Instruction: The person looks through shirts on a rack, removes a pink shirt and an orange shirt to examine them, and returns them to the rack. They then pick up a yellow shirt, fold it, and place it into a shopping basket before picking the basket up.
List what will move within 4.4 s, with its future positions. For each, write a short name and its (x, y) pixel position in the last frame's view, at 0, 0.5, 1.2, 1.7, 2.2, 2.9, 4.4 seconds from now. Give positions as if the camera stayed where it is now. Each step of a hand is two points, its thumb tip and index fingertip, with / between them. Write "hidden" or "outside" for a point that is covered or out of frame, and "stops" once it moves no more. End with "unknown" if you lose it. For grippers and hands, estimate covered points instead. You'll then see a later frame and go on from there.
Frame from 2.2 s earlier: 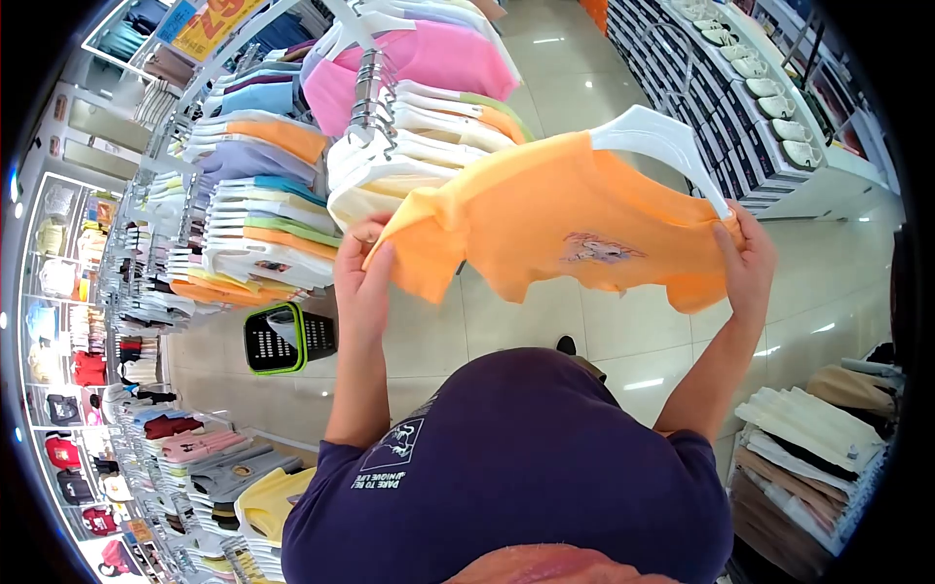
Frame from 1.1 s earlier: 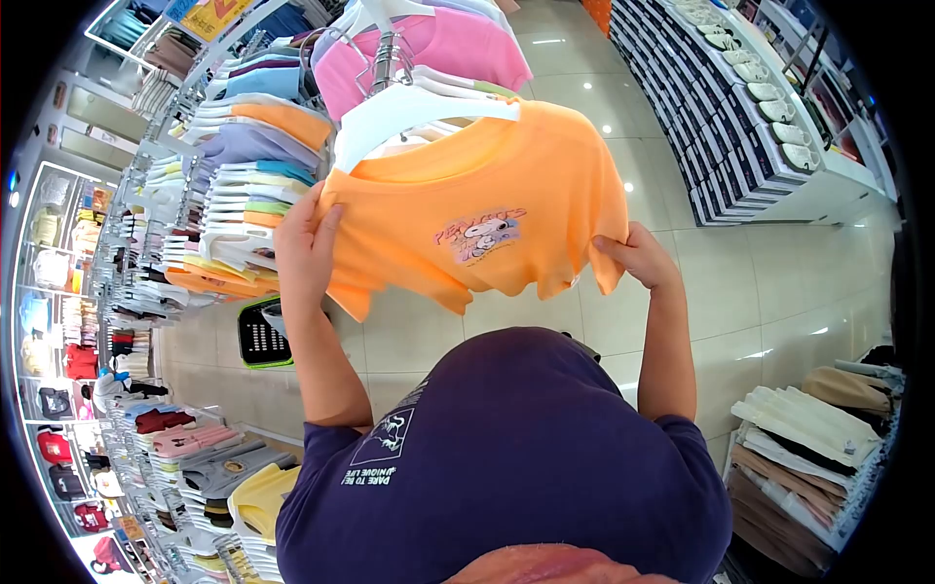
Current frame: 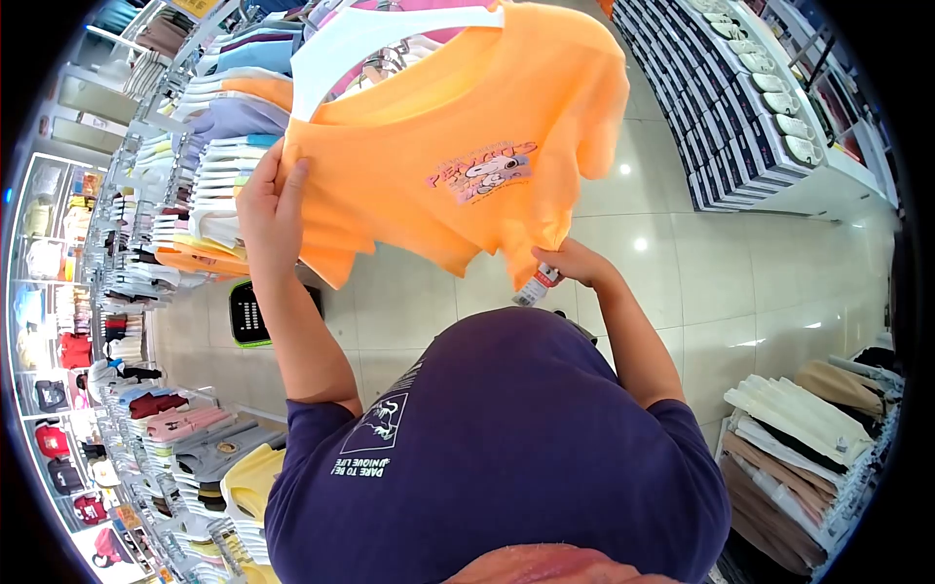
orange printed T-shirt on a white hanger: (460, 146) (460, 186) (458, 211) (494, 256) (648, 230) (615, 105) (438, 81)
bunch of cream T-shirts on white hangers: (389, 148) (389, 148) (389, 148) (389, 148) (410, 155) (442, 149) (430, 176)
left hand: (301, 160)/(296, 139) (336, 181)/(326, 155) (347, 202)/(339, 173) (420, 236)/(419, 196) (412, 161)/(386, 117) (412, 106)/(400, 93) (400, 103)/(394, 87)
right hand: (534, 249)/(528, 251) (544, 143)/(523, 148) (586, 214)/(586, 201) (608, 237)/(605, 210) (754, 221)/(755, 201) (669, 93)/(660, 77) (468, 87)/(457, 73)

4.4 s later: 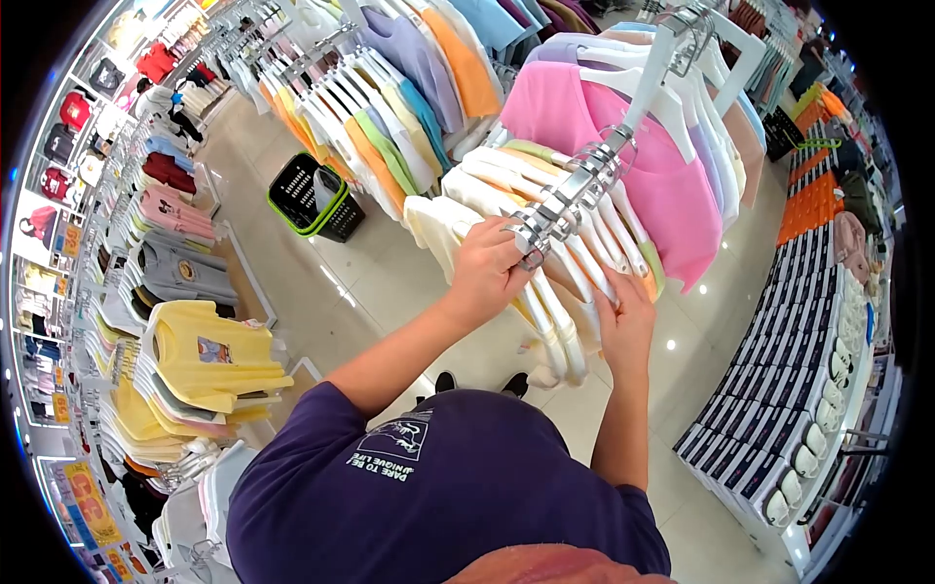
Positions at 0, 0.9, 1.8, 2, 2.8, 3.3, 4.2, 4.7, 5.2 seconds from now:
black shopping basket with a green rim: (313, 197) (313, 197) (313, 197) (313, 197) (313, 197) (313, 197) (303, 187) (288, 183) (283, 172)
bunch of cream T-shirts on white hangers: (504, 292) (531, 266) (531, 266) (531, 266) hidden hidden hidden hidden hidden
left hand: (531, 258)/(541, 240) (380, 361)/(377, 328) (317, 409)/(318, 401) (302, 394)/(304, 385) (270, 294)/(272, 293) (270, 237)/(268, 239) (277, 200)/(271, 206) (262, 197)/(258, 203) (258, 186)/(254, 191)
right hand: (600, 292)/(608, 268) (491, 315)/(496, 294) (392, 321)/(400, 318) (389, 285)/(396, 287) (331, 227)/(337, 225) (316, 180)/(321, 174) (311, 160)/(320, 153) (295, 158)/(302, 154) (291, 150)/(299, 146)

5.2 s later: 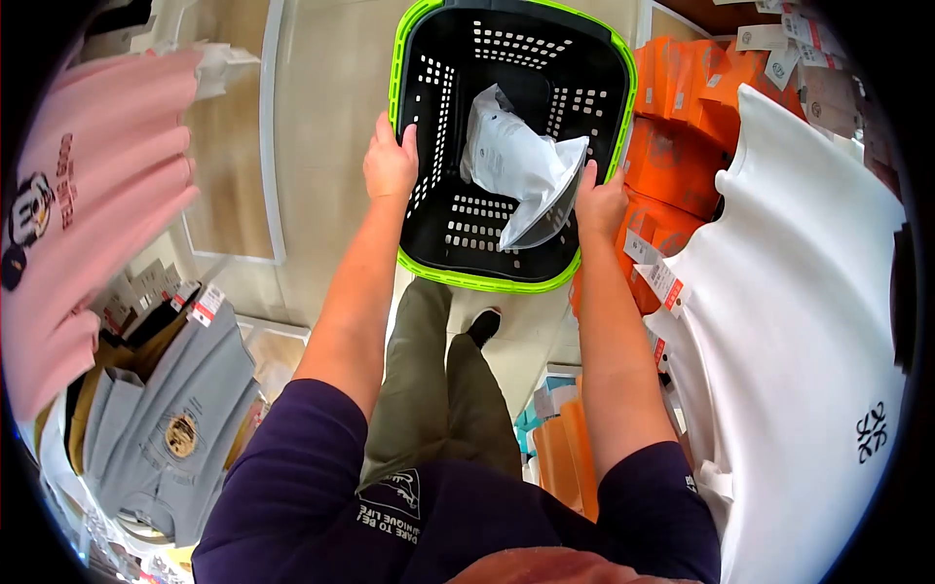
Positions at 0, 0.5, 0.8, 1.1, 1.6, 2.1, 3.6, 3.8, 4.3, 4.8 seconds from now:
black shopping basket with a green rim: (508, 143) (524, 76) (532, 39) outside outside outside outside stops
left hand: (411, 126)/(385, 115) (430, 45)/(402, 36) (434, 4)/outside outside outside outside unknown
right hand: (592, 162)/(612, 168) (614, 94)/(632, 106) (621, 46)/(641, 59) (626, 1)/(645, 17) outside outside outside outside outside outside

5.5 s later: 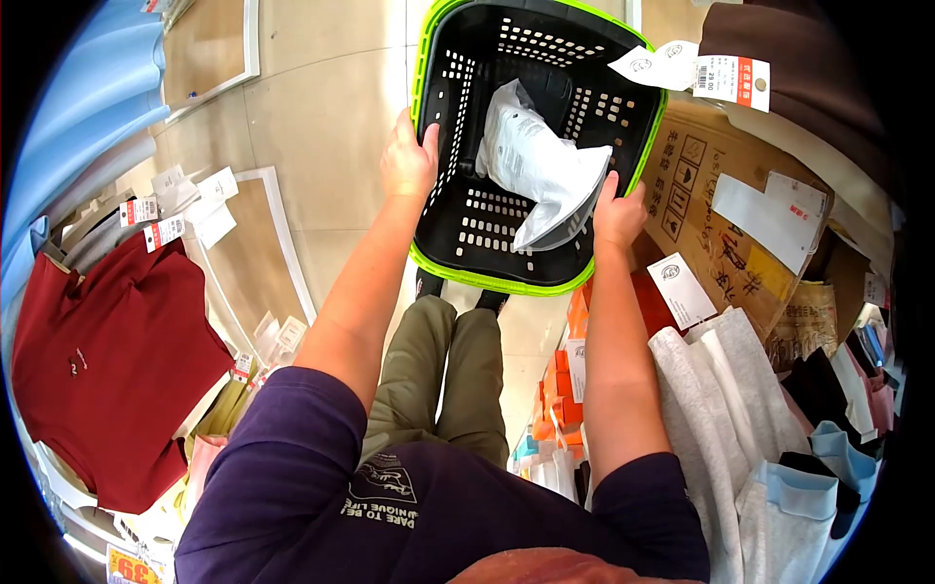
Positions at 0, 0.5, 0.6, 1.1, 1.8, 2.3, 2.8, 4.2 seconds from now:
black shopping basket with a green rim: (530, 146) (533, 142) (532, 143) (530, 152) (518, 186) (499, 220) (497, 266) (471, 352)
left hand: (434, 125)/(408, 109) (434, 124)/(410, 108) (434, 124)/(410, 108) (433, 127)/(409, 113) (424, 164)/(399, 148) (416, 210)/(394, 195) (421, 256)/(398, 245) (409, 352)/(390, 341)
right hand: (613, 173)/(632, 181) (614, 172)/(634, 181) (614, 171)/(634, 180) (612, 174)/(630, 184) (601, 197)/(618, 204) (585, 224)/(604, 227) (574, 260)/(593, 261) (524, 362)/(541, 359)

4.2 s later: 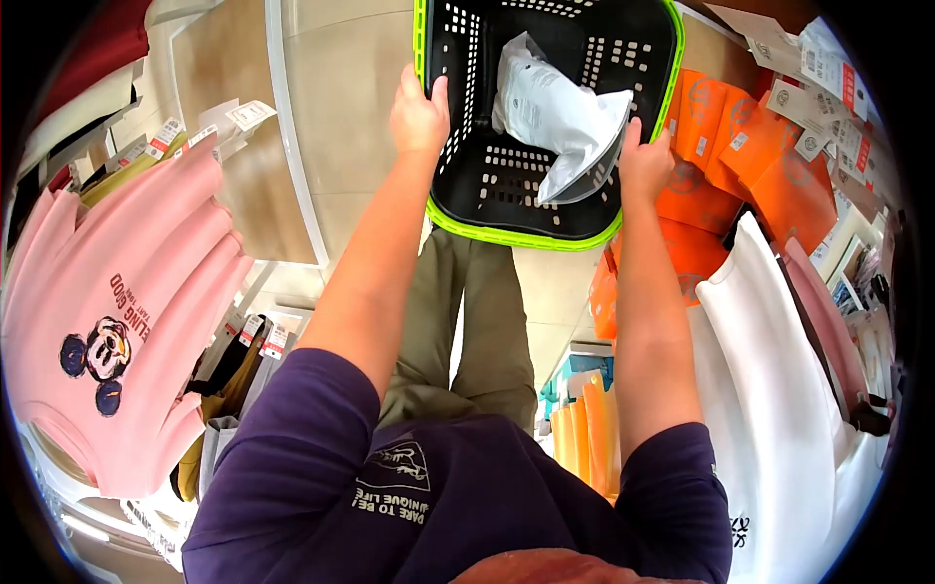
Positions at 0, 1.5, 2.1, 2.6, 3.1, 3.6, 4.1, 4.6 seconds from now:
white translucent plastic bag: (562, 120) (562, 120) (557, 133) (558, 139) (555, 226) (527, 363) (474, 420) (487, 447)
folded yellow shirt: hidden hidden hidden (562, 143) (552, 208) (537, 279) (520, 349) (493, 523)
left hand: (443, 80)/(411, 68) (499, 131)/(497, 102) (576, 194)/(558, 174) (532, 151)/(524, 151) (557, 468)/(550, 454) outside outside (433, 581)/(435, 543)
right hand: (635, 120)/(654, 130) (631, 137)/(653, 143) (613, 144)/(665, 137) (608, 206)/(613, 199) (533, 231)/(565, 188) (521, 313)/(546, 284) (481, 415)/(492, 396) outside

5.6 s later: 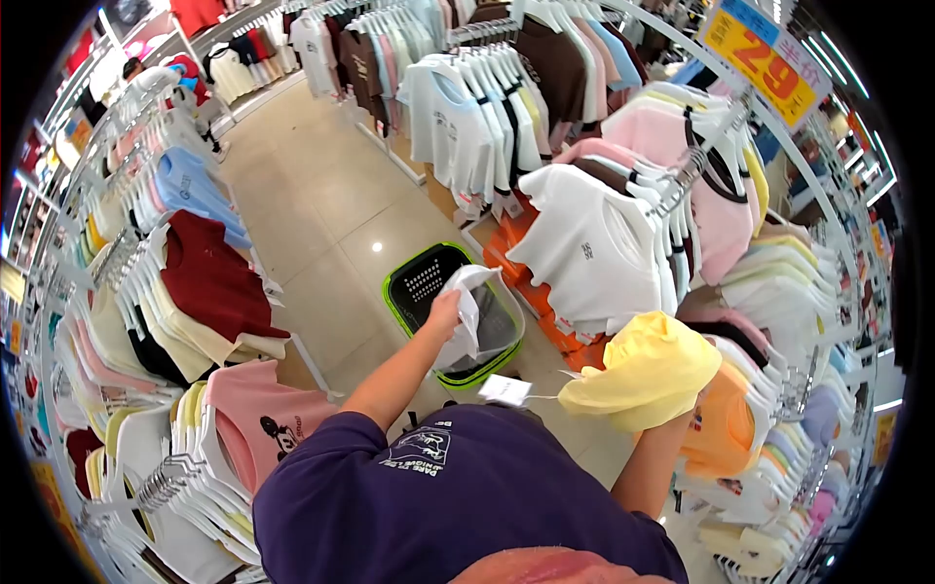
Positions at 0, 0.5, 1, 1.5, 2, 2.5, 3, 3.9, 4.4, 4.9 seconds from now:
white translucent plastic bag: (473, 315) (470, 291) (463, 324) (463, 324) (463, 324) (463, 324) (463, 324) hidden hidden hidden
folded yellow shirt: (647, 371) (639, 398) (618, 395) (641, 425) (621, 390) (646, 412) (688, 499) outside outside outside
left hand: (458, 290)/(466, 291) (455, 278)/(463, 275) (463, 299)/(451, 288) (466, 340)/(465, 331) (507, 401)/(519, 365) (559, 445)/(575, 444) (646, 502)/(679, 472) outside outside/(727, 579) outside
right hand: (706, 352)/(691, 335) (694, 389)/(682, 371) (684, 396)/(683, 371) (693, 417)/(690, 393) (671, 379)/(664, 358) (700, 416)/(697, 396) (733, 510)/(741, 491) outside outside outside

